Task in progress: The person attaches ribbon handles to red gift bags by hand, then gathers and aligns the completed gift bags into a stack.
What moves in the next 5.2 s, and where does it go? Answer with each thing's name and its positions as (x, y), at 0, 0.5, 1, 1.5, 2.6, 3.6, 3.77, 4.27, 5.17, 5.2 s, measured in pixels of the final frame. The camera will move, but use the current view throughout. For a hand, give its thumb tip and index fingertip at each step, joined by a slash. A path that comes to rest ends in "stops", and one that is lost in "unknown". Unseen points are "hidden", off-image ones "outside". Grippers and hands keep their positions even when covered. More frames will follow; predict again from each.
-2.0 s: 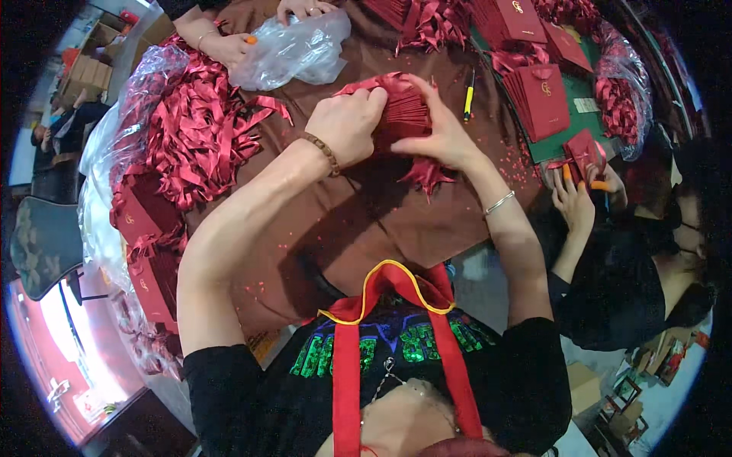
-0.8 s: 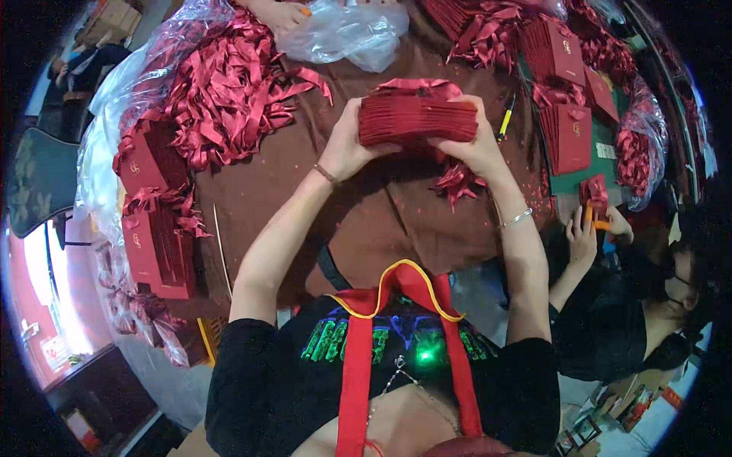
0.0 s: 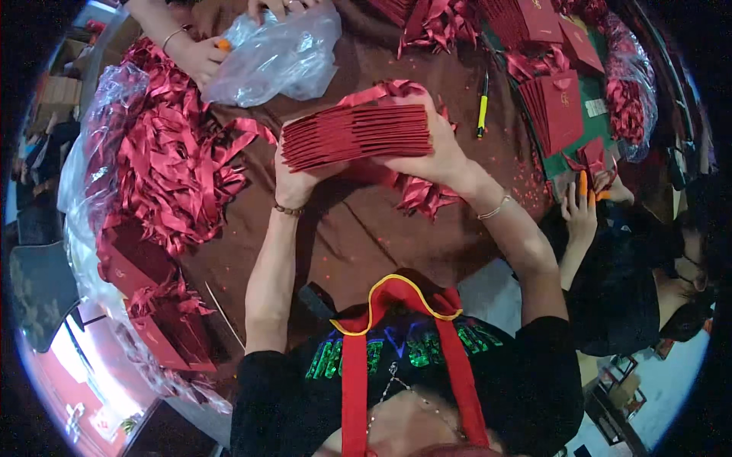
stack of red gift bags with ribbon handles: (358, 137) (357, 124) (355, 127) (389, 133) (390, 135) (403, 136) (394, 140) (404, 96) (372, 131) (376, 133)
left hand: (349, 166)/(315, 120) (349, 151)/(315, 115) (335, 192)/(293, 82) (343, 128)/(354, 104) (351, 129)/(362, 105) (353, 126)/(363, 103) (354, 128)/(364, 107) (332, 113)/(334, 79) (343, 124)/(337, 90) (347, 124)/(343, 91)
right hand: (381, 169)/(396, 108) (377, 149)/(389, 95) (381, 149)/(389, 99) (418, 150)/(433, 96) (542, 177)/(547, 155) (461, 435)/(448, 427) (346, 367)/(327, 352) (344, 305)/(340, 294) (319, 286)/(309, 272) (325, 271)/(318, 253)

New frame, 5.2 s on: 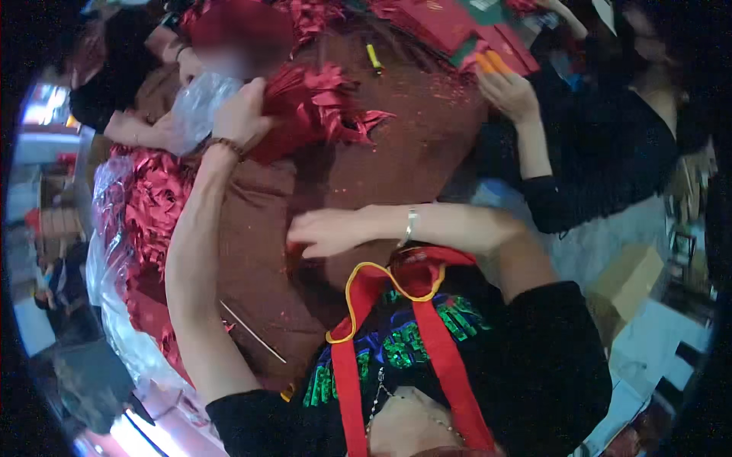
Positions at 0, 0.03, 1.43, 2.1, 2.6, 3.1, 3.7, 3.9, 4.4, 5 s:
stack of red gift bags with ribbon handles: (300, 111) (302, 110) (318, 109) (316, 105) (283, 112) (207, 200) (188, 268) (179, 252) (160, 208) (141, 148)
clear plastic bag: (200, 109) (200, 109) (200, 109) (200, 109) (200, 109) (200, 109) (200, 109) (223, 106) (223, 119) (224, 110)
left hand: (275, 116)/(260, 94) (278, 114)/(264, 92) (242, 97)/(255, 82) (309, 143)/(272, 111) (260, 142)/(200, 130) (198, 241)/(210, 229) (182, 305)/(178, 288) (171, 297)/(169, 275) (153, 254)/(152, 238) (122, 172)/(124, 160)
right hand: (307, 256)/(296, 247) (307, 239)/(298, 227) (360, 73)/(340, 91) (344, 63)/(320, 78) (336, 90)/(310, 97) (207, 168)/(204, 165) (171, 95)/(179, 99) (214, 90)/(218, 85) (240, 132)/(244, 124) (232, 152)/(236, 143)

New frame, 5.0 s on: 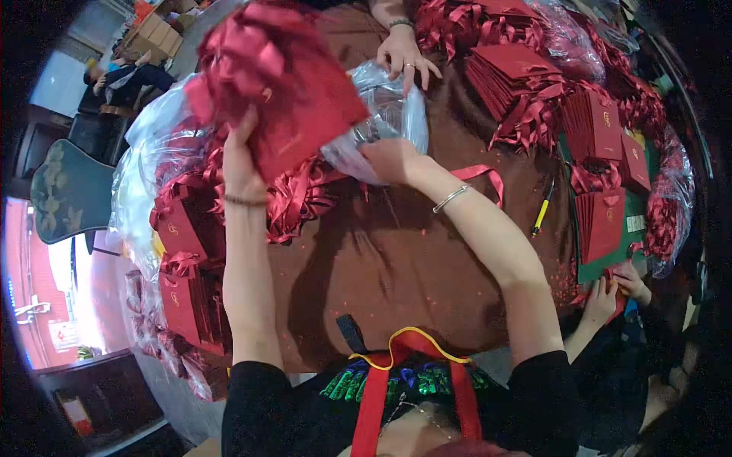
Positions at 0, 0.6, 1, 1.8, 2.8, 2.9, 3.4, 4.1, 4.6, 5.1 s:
stack of red gift bags with ribbon handles: (288, 101) (372, 112) (377, 117) (381, 111) (379, 111) (380, 106) (379, 103) (369, 120) stops
stack of red gift bags with ribbon handles: (192, 303) (192, 303) (192, 303) (192, 303) (192, 303) (192, 303) (192, 303) (196, 306) (210, 315) (180, 346)
clear plastic bag: (383, 123) (366, 157) (364, 165) (364, 158) (362, 167) stops
left hand: (250, 108)/(260, 93) (358, 107)/(365, 109) (363, 116)/(348, 117) (363, 117)/(342, 111) (357, 121)/(335, 113) (363, 136)/(352, 132) (399, 116)/(398, 98) (180, 296)/(175, 286) (202, 316)/(196, 295) (172, 358)/(151, 327)
right hand: (361, 167)/(368, 160) (370, 171)/(382, 168) (379, 182)/(391, 174) (374, 175)/(385, 167) (377, 150)/(370, 137) (379, 149)/(376, 137) (383, 146)/(382, 138) (283, 227)/(274, 216) (217, 317)/(228, 308) (211, 362)/(203, 328)

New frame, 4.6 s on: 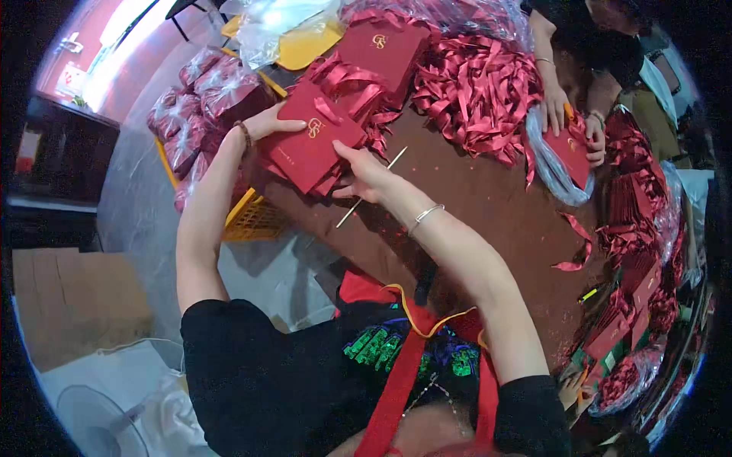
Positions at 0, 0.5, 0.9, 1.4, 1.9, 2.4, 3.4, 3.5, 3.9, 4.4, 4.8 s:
stack of red gift bags with ribbon handles: (317, 134) (309, 122) (543, 214) (527, 228) (519, 218) (509, 210) (521, 207) stops
left hand: (305, 127)/(302, 107) (277, 124)/(279, 76) (521, 197)/(541, 175) (518, 223)/(580, 193) (510, 221)/(570, 160) (476, 240)/(505, 134) (507, 205)/(511, 131) (510, 204)/(513, 131) (509, 201)/(519, 155) (506, 197)/(512, 162) (512, 215)/(510, 140)
right hand: (332, 142)/(332, 146) (328, 172)/(338, 135) (467, 290)/(461, 269) (585, 231)/(595, 207) (554, 202)/(564, 195) (558, 200)/(561, 197) (559, 204)/(564, 194) (569, 204)/(574, 195) (554, 201)/(559, 195) (592, 221)/(620, 212) (568, 199)/(577, 182)

